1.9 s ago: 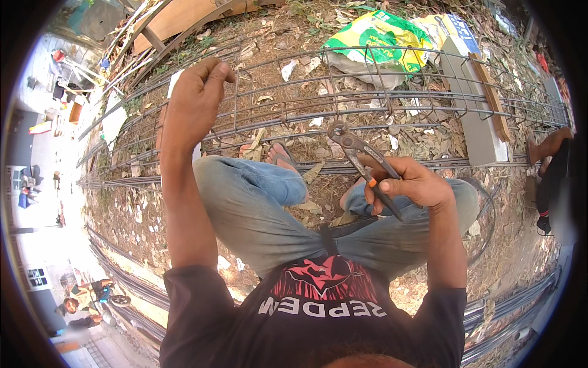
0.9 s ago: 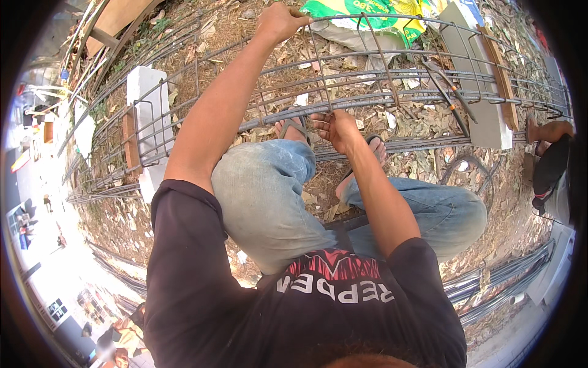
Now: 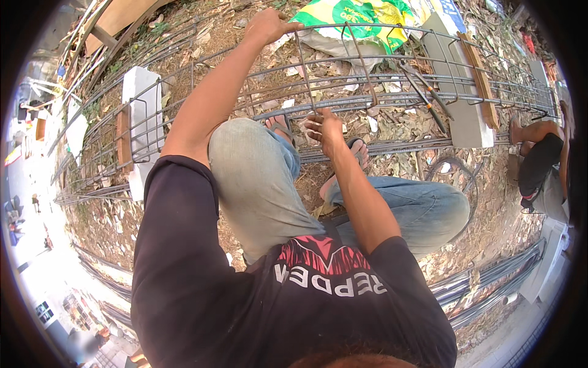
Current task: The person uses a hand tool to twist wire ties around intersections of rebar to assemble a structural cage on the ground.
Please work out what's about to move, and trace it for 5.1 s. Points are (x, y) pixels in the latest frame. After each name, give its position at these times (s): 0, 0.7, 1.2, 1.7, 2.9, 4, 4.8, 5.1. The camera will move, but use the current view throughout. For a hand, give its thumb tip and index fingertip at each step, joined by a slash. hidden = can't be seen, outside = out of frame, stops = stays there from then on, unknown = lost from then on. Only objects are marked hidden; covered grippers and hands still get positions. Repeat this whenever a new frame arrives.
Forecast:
thin tie wire strand: hidden hidden (447, 131) (408, 118) (430, 108) (366, 131) (373, 106) (373, 103)
left hand: (300, 24)/(284, 21) (421, 107)/(403, 106) (435, 148)/(423, 147) (406, 132)/(379, 126) (446, 85)/(429, 85) (365, 81)/(342, 76) (370, 96)/(359, 96) (371, 95)/(360, 95)
right hand: (322, 111)/(317, 112) (443, 100)/(423, 84) (464, 123)/(435, 121) (421, 111)/(403, 113) (430, 128)/(417, 117) (383, 149)/(373, 146) (376, 120)/(377, 117) (376, 119)/(378, 121)

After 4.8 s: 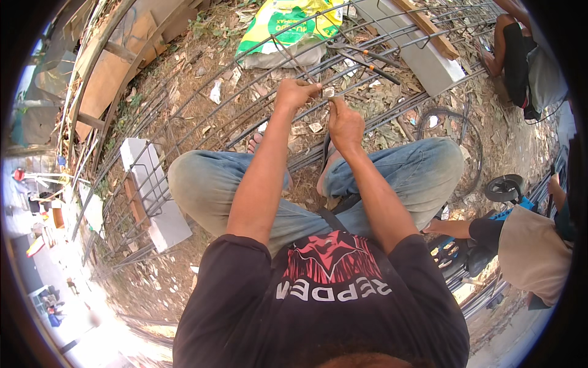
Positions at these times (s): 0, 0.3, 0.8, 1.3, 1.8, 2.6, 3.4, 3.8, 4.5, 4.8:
thin tie wire strand: (326, 94) (324, 91) (322, 83) (308, 76) (314, 80) (325, 88) (314, 80) (319, 84) (325, 97) (325, 88)
left hand: (321, 87)/(313, 92) (321, 85)/(313, 90) (317, 87)/(310, 89) (311, 87)/(303, 90) (315, 90)/(305, 88) (320, 88)/(309, 89) (316, 91)/(315, 89) (318, 84)/(314, 89) (326, 85)/(316, 94) (318, 63)/(310, 82)
right hand: (331, 104)/(332, 101) (331, 103)/(335, 104) (332, 87)/(332, 86) (315, 71)/(316, 68) (317, 83)/(321, 81) (331, 104)/(332, 93) (317, 76)/(339, 94) (326, 87)/(332, 90) (331, 98)/(331, 105) (364, 64)/(367, 52)

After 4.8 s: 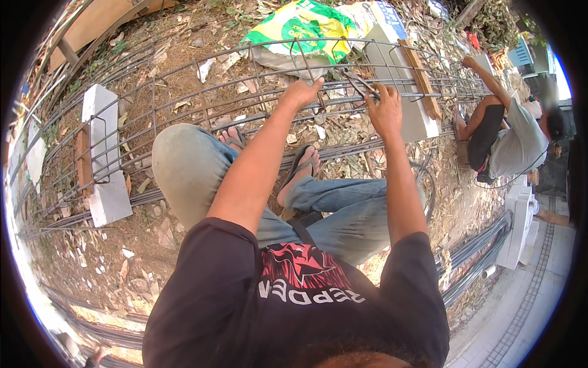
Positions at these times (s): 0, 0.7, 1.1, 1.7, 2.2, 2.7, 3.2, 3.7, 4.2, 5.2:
steel tying pincers with orange-trimmed handles: (362, 86) (365, 137) (351, 129) (373, 124) (314, 49) (349, 71) (315, 136) (310, 131) (318, 160) (280, 65)
thin tie wire strand: (322, 106) (322, 106) (328, 109) hidden hidden hidden (313, 111) (301, 109) hidden hidden
left hand: (323, 82)/(304, 96) (328, 76)/(306, 88) (329, 75)/(312, 85) (327, 75)/(312, 84) (327, 77)/(313, 87) (323, 76)/(312, 86) (312, 72)/(300, 79) (314, 69)/(300, 76) (319, 73)/(300, 77) (327, 79)/(305, 92)
right hand: (365, 100)/(371, 90) (360, 146)/(357, 145) (359, 149)/(355, 124) (374, 137)/(372, 127) (327, 50)/(308, 41) (348, 90)/(345, 82) (314, 156)/(315, 150) (308, 153)/(312, 138) (317, 177)/(319, 166) (296, 68)/(298, 62)

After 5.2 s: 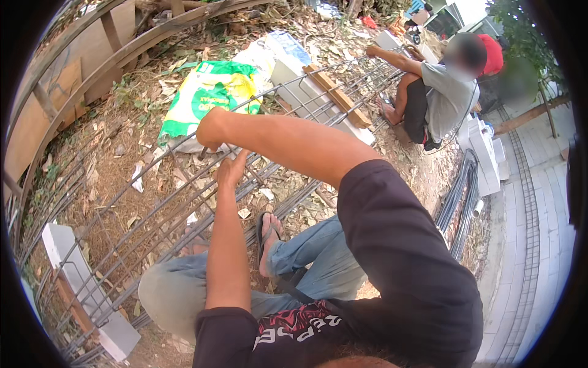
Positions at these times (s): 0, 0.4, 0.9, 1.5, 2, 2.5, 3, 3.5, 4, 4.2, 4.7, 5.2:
steel tying pincers with orange-trimmed handles: (206, 150) (207, 146) (207, 141) (296, 146) (249, 133) (240, 115) (301, 172) (297, 179) (292, 186) (290, 184) (290, 196) (292, 195)
left hand: (254, 142)/(239, 159) (252, 139)/(235, 155) (257, 137)/(240, 153) (249, 143)/(237, 145) (256, 145)/(241, 155) (253, 146)/(240, 155) (250, 139)/(236, 146) (255, 140)/(239, 150) stops
right hand: (222, 147)/(221, 138) (218, 139)/(217, 133) (217, 132)/(219, 129) (294, 158)/(289, 154) (244, 128)/(251, 126) (252, 118)/(252, 112) (329, 180)/(324, 177) (322, 195)/(318, 190) (316, 197)/(316, 189) (309, 193)/(313, 183) (302, 215)/(308, 196) (298, 206)/(300, 199)

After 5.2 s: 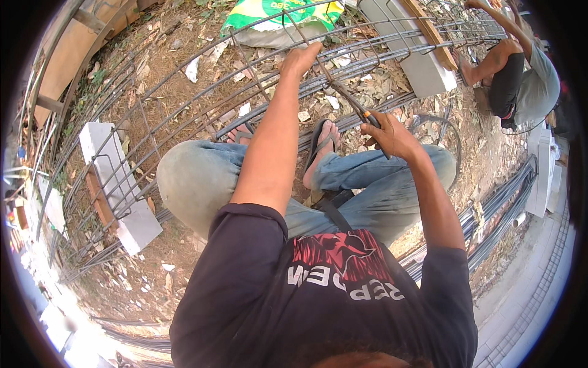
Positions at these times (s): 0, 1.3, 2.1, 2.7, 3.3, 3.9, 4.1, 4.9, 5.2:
steel tying pincers with orange-trimmed handles: (358, 110) (360, 114) (364, 102) (364, 111) (363, 105) (362, 115) (365, 112) (343, 128) (340, 112)
left hand: (322, 48)/(305, 56) (323, 45)/(310, 57) (321, 45)/(313, 61) (326, 47)/(317, 59) (322, 46)/(310, 57) (321, 45)/(309, 56) (322, 44)/(308, 55) (351, 83)/(323, 76) (346, 116)/(329, 122)
right hand: (363, 123)/(366, 118) (364, 125)/(364, 138) (380, 122)/(388, 118) (367, 132)/(369, 133) (388, 132)/(389, 103) (363, 120)/(374, 139) (363, 133)/(379, 131) (340, 127)/(334, 131) (342, 127)/(337, 130)

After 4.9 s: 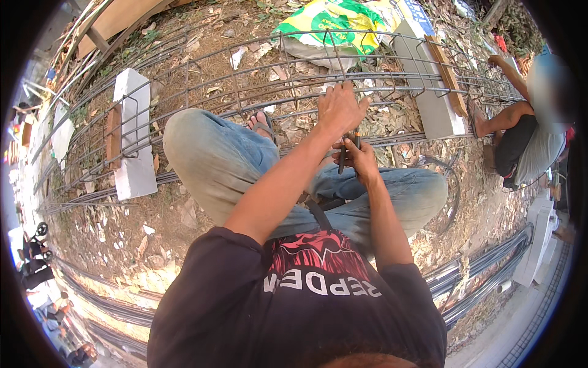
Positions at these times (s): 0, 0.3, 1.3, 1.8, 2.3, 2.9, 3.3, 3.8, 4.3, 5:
steel tying pincers with orange-trimmed handles: (351, 140) (352, 125) (365, 66) (367, 72) stops
thin tie wire strand: hidden hidden hidden (410, 129) (412, 136) (421, 94) (388, 111) (386, 97) (385, 92) (388, 87)
left hand: (366, 99)/(344, 90) (356, 128)/(340, 132) (362, 73)/(366, 82) (405, 130)/(388, 120) (405, 144)/(402, 134) (400, 68)/(395, 64) (392, 93)/(375, 85) (389, 93)/(368, 86) (387, 91)/(375, 87) (391, 95)/(383, 90)
right hand: (349, 138)/(342, 142) (350, 138)/(345, 141) (378, 70)/(386, 67) (415, 128)/(409, 129) (429, 148)/(419, 136) (441, 119)/(434, 117) (392, 119)/(386, 121) (386, 103)/(379, 104) (385, 96)/(378, 98) (393, 87)/(392, 82)

